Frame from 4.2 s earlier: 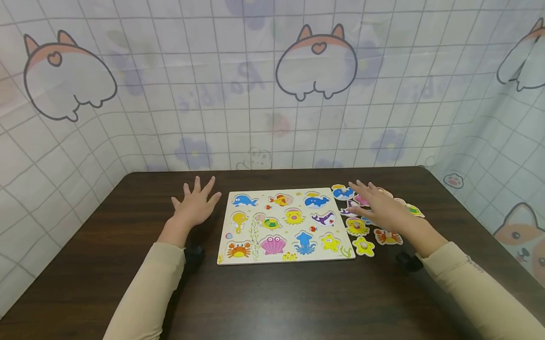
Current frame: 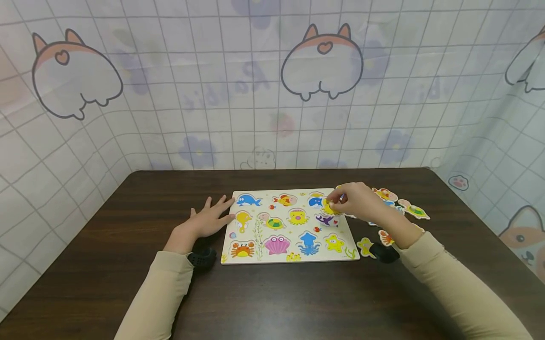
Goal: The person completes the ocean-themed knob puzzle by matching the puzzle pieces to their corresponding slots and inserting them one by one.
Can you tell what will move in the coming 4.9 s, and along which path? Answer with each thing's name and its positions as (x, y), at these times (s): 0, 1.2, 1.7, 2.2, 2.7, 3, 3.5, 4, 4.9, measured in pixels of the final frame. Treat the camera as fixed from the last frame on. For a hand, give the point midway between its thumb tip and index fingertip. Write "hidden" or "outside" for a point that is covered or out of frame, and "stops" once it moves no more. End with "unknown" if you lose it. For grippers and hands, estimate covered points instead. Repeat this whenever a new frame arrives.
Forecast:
yellow pufferfish puzzle piece: (333, 205) (300, 216) stops
right hand: (326, 204) (299, 212) (295, 213) (293, 213) (293, 215) (292, 215) (297, 208) (315, 197) (344, 201)

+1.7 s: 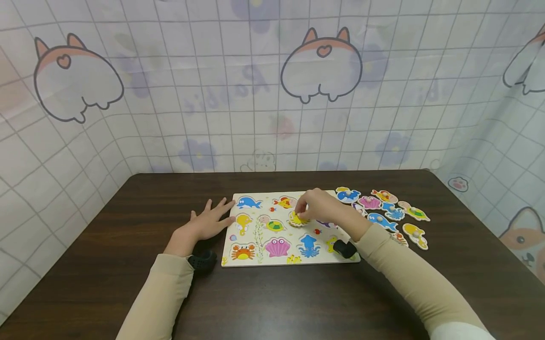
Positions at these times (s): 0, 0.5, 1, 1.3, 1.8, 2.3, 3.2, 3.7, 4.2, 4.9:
right hand: (295, 215) (293, 215) (293, 217) (292, 217) (297, 210) (315, 199) (344, 202) (353, 206) stops

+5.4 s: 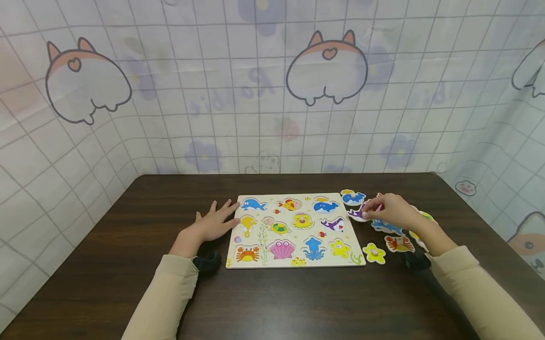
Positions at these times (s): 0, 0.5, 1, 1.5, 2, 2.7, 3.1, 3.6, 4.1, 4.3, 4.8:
purple shark puzzle piece: (360, 213) (349, 217) (339, 220) (334, 224) stops
right hand: (357, 214) (348, 217) (338, 220) (333, 222) (331, 223) (330, 224) (330, 224) (332, 223) (346, 219) (354, 218) (373, 217)

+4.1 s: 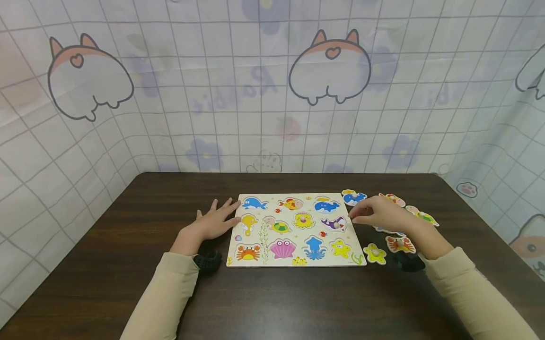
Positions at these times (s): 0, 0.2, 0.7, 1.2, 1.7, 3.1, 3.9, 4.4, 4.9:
light blue dolphin puzzle piece: (387, 230) (387, 230) (387, 230) (387, 230) (388, 225) (360, 204) (322, 199) (297, 203) (278, 202)
right hand: (347, 219) (356, 218) (374, 218) (383, 222) (381, 223) (356, 202) (319, 195) (295, 200) (278, 200)

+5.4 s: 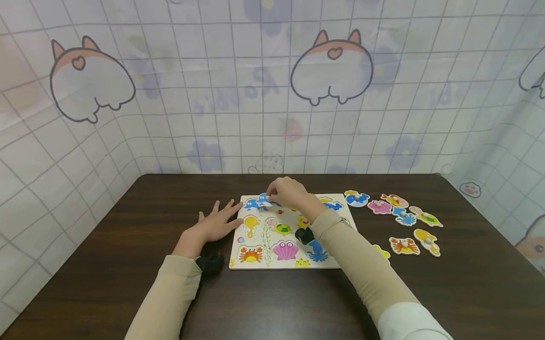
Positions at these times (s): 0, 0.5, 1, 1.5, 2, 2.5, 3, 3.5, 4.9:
light blue dolphin puzzle piece: (267, 200) (258, 201) stops
right hand: (268, 197) (259, 198) (255, 201) (255, 201) (260, 197) (275, 188) (298, 183) (330, 182) (352, 195)

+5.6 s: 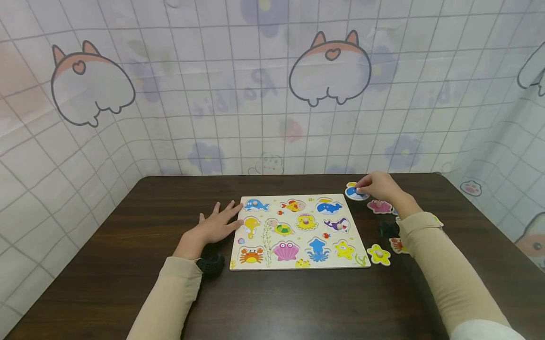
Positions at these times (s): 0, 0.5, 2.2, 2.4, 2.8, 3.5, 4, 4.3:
blue spouting whale puzzle piece: (357, 192) (347, 193) (328, 205) stops
right hand: (353, 189) (344, 190) (324, 203) stops

